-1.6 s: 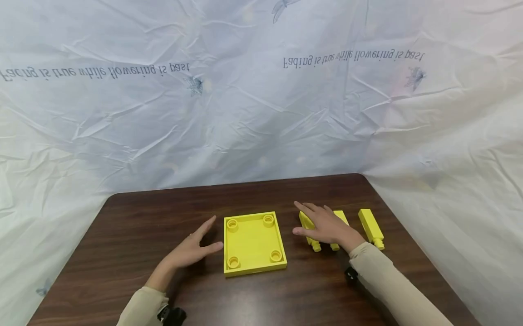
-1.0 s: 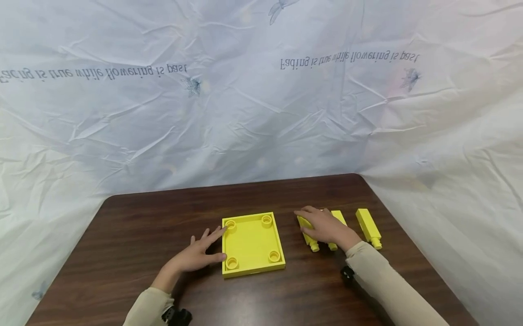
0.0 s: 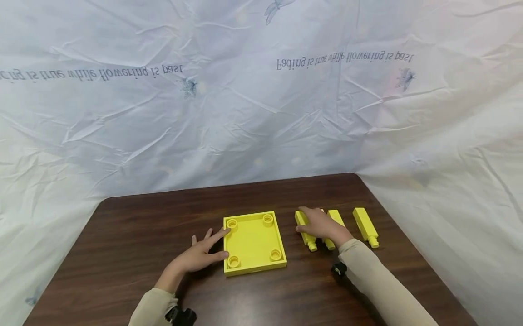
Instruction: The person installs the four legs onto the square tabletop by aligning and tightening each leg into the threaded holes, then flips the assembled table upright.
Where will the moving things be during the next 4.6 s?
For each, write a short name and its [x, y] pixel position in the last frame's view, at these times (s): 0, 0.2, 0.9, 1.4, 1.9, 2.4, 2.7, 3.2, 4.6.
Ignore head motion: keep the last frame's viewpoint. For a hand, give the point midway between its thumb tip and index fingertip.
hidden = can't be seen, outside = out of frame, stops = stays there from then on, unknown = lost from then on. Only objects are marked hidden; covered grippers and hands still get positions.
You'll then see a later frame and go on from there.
yellow square table leg: [305, 230] [305, 229] [292, 216] [283, 211] [273, 206] [264, 205] [259, 203] [248, 202] [231, 207]
right hand: [299, 219] [301, 217] [294, 206] [283, 203] [275, 198] [265, 196] [259, 196] [249, 197] [227, 201]

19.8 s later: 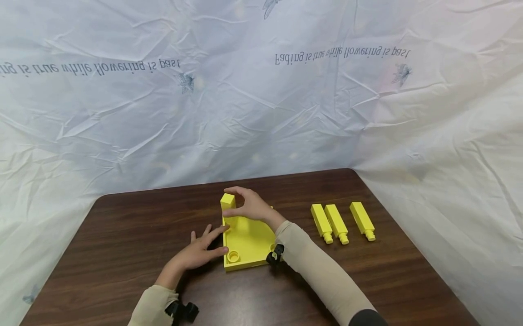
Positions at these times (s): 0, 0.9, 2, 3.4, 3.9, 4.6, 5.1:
right hand: [224, 204] [222, 207] [224, 210] [226, 205] [254, 198] [298, 199] [311, 204]

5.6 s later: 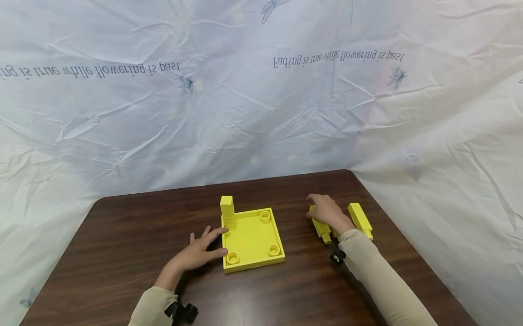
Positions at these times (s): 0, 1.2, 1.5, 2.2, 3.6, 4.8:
yellow square table leg: [320, 224] [317, 225] [315, 224] [309, 209] [291, 203] [244, 223]
right hand: [309, 207] [311, 215] [310, 213] [307, 196] [290, 192] [241, 218]

